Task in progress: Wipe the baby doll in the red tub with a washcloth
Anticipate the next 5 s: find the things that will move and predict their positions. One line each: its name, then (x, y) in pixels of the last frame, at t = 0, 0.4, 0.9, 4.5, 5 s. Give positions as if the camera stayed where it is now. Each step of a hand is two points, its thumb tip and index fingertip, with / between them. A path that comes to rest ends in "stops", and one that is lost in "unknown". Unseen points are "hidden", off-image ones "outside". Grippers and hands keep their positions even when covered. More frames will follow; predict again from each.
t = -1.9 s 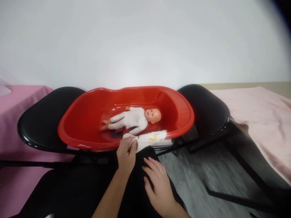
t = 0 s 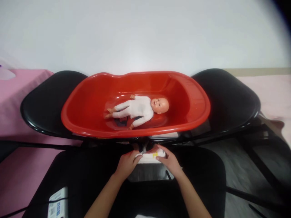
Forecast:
left hand: (140, 157)/(140, 156) (134, 157)/(136, 156) (137, 147)/(137, 145) (138, 145)/(140, 146) (136, 144)/(141, 146)
right hand: (157, 157)/(157, 146) (161, 153)/(161, 148) (159, 156)/(157, 150) (163, 150)/(158, 151) (163, 150)/(156, 153)

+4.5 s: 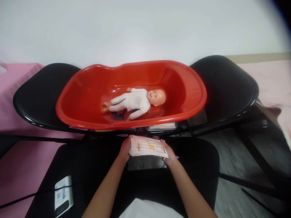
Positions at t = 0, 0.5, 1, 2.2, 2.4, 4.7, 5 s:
white patterned washcloth: (147, 147) (145, 147) (146, 147) (147, 148) (148, 148) (174, 124) (168, 80)
left hand: (134, 136)/(137, 138) (133, 136)/(138, 138) (136, 138)/(138, 137) (146, 147)/(147, 147) (147, 148)/(148, 150) unknown
right hand: (159, 141)/(155, 142) (159, 141)/(153, 143) (155, 141)/(152, 142) (149, 144)/(145, 141) (148, 147)/(145, 143) (173, 111)/(170, 118) (170, 68)/(172, 77)

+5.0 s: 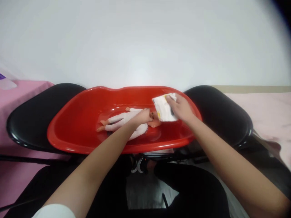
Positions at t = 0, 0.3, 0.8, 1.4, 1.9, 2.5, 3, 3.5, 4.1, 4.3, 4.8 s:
white patterned washcloth: (165, 107) (159, 104) (149, 111) (154, 109) (151, 110) (149, 110) (159, 111) (158, 111) (157, 115) stops
right hand: (166, 98)/(168, 104) (159, 102)/(159, 106) (147, 112)/(149, 116) (151, 106)/(154, 114) (147, 109)/(150, 116) (147, 109)/(149, 116) (154, 105)/(156, 112) (153, 107)/(157, 116) (155, 118)/(155, 115) (159, 118)/(152, 112) (152, 118)/(155, 119)

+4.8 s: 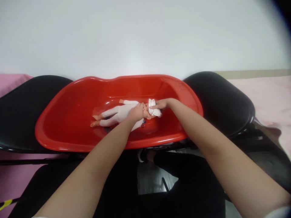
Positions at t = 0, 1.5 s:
white patterned washcloth: (154, 108) (152, 100)
right hand: (149, 110)/(152, 111) (157, 108)/(153, 106)

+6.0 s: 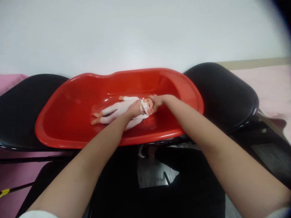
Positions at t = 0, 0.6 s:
white patterned washcloth: (144, 106) (139, 102)
left hand: (148, 114)/(145, 102) (138, 106)/(138, 98)

